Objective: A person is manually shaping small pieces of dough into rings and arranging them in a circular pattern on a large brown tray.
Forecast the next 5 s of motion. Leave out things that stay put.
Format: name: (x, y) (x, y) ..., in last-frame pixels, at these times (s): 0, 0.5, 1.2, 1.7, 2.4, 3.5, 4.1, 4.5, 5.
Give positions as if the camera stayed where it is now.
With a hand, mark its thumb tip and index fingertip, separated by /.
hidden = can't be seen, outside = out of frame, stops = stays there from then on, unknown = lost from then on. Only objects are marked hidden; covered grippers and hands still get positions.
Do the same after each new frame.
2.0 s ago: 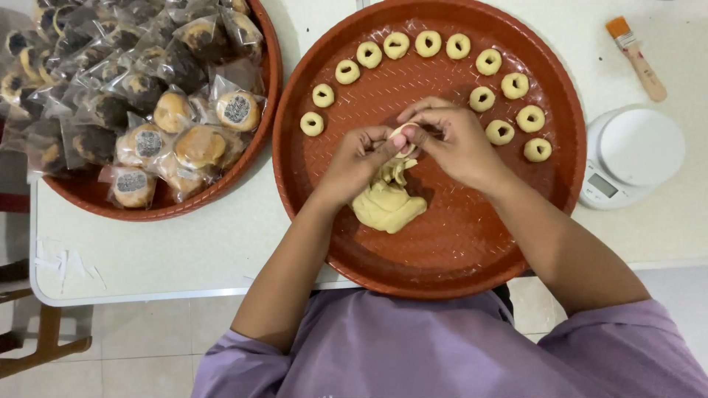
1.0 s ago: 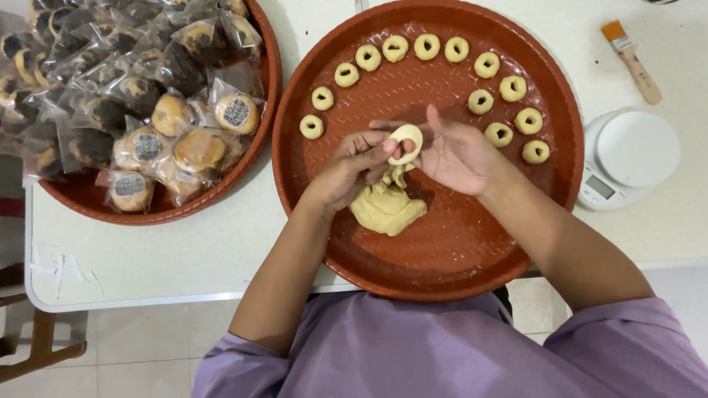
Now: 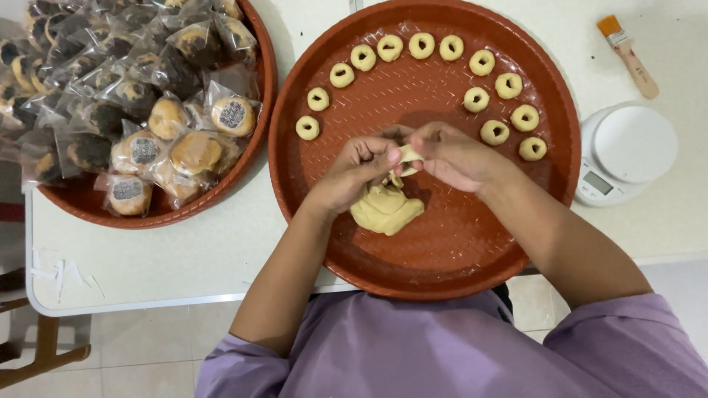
pale dough ring: (407, 159) (398, 150) (396, 135) (393, 135) (391, 140) (401, 148) (406, 153) stops
left hand: (396, 149)/(400, 166) (407, 143)/(410, 159) (391, 132)/(394, 146) (391, 139)/(398, 145) (383, 132)/(388, 148) (409, 159)/(403, 148) (413, 161)/(412, 157) (413, 162)/(416, 157) (389, 144)/(397, 157)
right hand: (408, 143)/(409, 162) (403, 135)/(397, 158) (403, 124)/(394, 111) (402, 122)/(392, 114) (396, 136)/(394, 118) (393, 148)/(397, 150) (407, 155)/(407, 171) (409, 141)/(417, 171) (409, 140)/(414, 169)

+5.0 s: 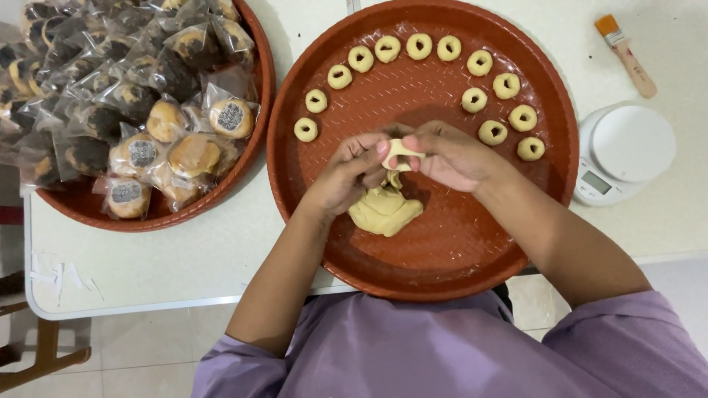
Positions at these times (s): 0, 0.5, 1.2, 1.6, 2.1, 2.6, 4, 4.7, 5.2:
pale dough ring: (402, 155) (399, 146) (393, 142) (397, 157) (393, 153) (395, 140) (390, 123) (335, 132) (301, 159)
left hand: (387, 146)/(395, 159) (378, 141)/(386, 148) (373, 129)/(386, 150) (385, 142)/(383, 164) (378, 138)/(387, 158) (371, 126)/(390, 133) (387, 131)/(395, 124) (313, 197)/(308, 198) (293, 204)/(292, 203)
right hand: (406, 142)/(412, 170) (417, 130)/(412, 157) (406, 136)/(384, 137) (416, 147)/(394, 161) (414, 135)/(397, 151) (401, 131)/(405, 102) (395, 135)/(395, 108) (339, 142)/(334, 130) (317, 160)/(308, 147)

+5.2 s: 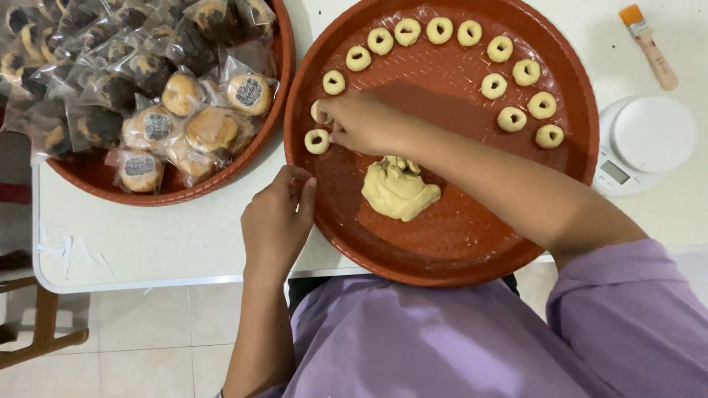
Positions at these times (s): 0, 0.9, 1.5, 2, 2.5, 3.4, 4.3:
small piece of pale dough: hidden (409, 147) (420, 144) (422, 143) (433, 132) (456, 138) (485, 126)
left hand: (311, 183)/(308, 183) (424, 167)/(405, 151) (412, 167)/(403, 155) (410, 165)/(402, 153) (412, 164)/(405, 150) (399, 153)/(403, 139) (421, 113)/(413, 109)
right hand: (333, 141)/(324, 128) (411, 152)/(400, 145) (414, 131)/(402, 136) (420, 131)/(408, 137) (427, 115)/(425, 129) (446, 138)/(453, 152) (492, 56)/(483, 114)

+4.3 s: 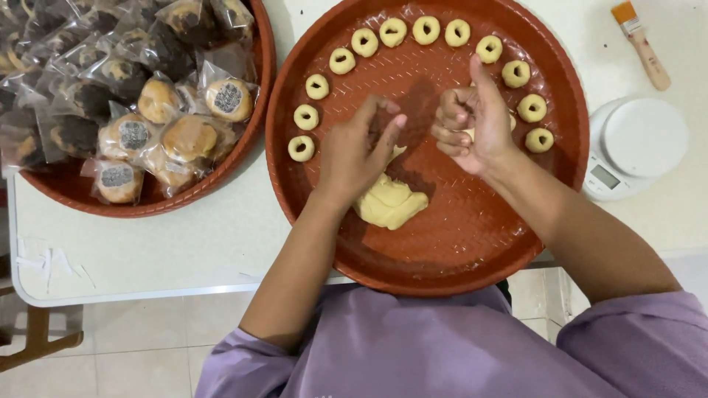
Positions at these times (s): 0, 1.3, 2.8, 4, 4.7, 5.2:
small piece of pale dough: (469, 134) (403, 146) (400, 133) (413, 118) (422, 110) (394, 132)
left hand: (402, 121)/(394, 116) (414, 153)/(394, 174) (421, 143)/(400, 158) (393, 121)/(384, 152) (394, 121)/(392, 131) (413, 158)/(402, 116)
right hand: (474, 61)/(467, 122) (411, 138)/(410, 143) (392, 144)/(387, 112) (402, 133)/(405, 110) (406, 122)/(403, 92) (403, 128)/(403, 116)

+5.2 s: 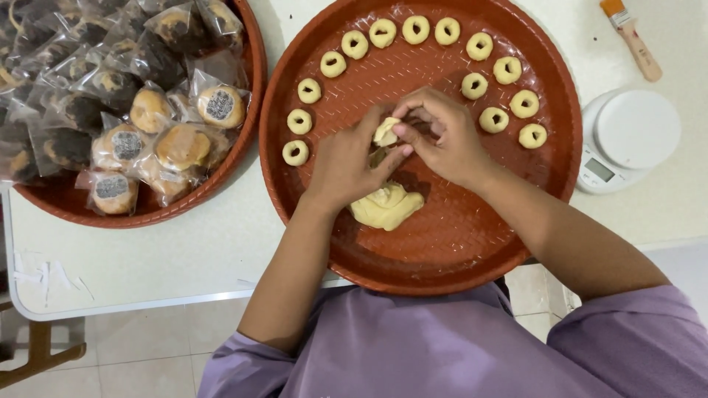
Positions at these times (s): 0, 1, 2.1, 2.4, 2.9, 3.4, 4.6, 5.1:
small piece of pale dough: (387, 132) (342, 137) (386, 123) (387, 117) (387, 129) (396, 126) (400, 135) (392, 125)
left hand: (407, 156)/(394, 115) (343, 141)/(358, 126) (391, 142)/(386, 121) (392, 148)/(384, 112) (396, 140)/(387, 132) (389, 123)/(388, 147) (405, 138)/(397, 142) (402, 134)/(399, 132)
right hand: (396, 127)/(395, 116) (431, 122)/(422, 132) (386, 137)/(390, 99) (387, 125)/(388, 97) (399, 126)/(386, 118) (389, 127)/(394, 117) (402, 111)/(406, 105) (403, 119)/(396, 123)

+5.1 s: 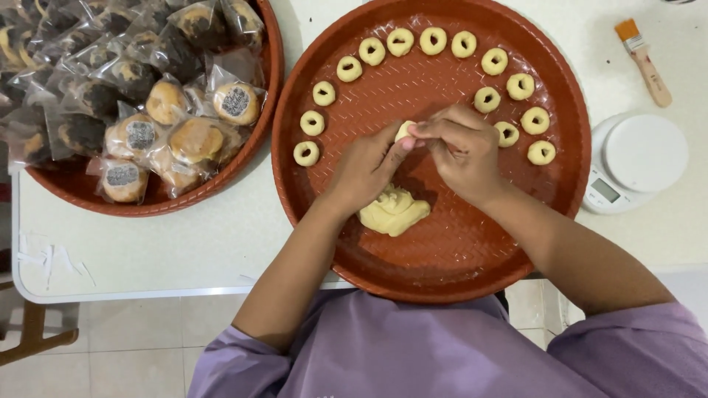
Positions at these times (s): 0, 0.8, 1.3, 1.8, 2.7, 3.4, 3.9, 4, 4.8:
left hand: (416, 142)/(412, 141) (413, 146)/(406, 130) (407, 141)/(401, 138) (404, 126)/(398, 140) (416, 146)/(406, 135) (412, 140)/(404, 133) (401, 133)/(395, 137) (403, 133)/(398, 133) (410, 142)/(403, 131)
right hand: (417, 128)/(411, 132) (416, 123)/(416, 113) (412, 126)/(415, 112) (420, 115)/(422, 96) (414, 132)/(411, 119) (416, 122)/(417, 118) (398, 141)/(400, 104) (395, 144)/(398, 106) (417, 131)/(405, 122)

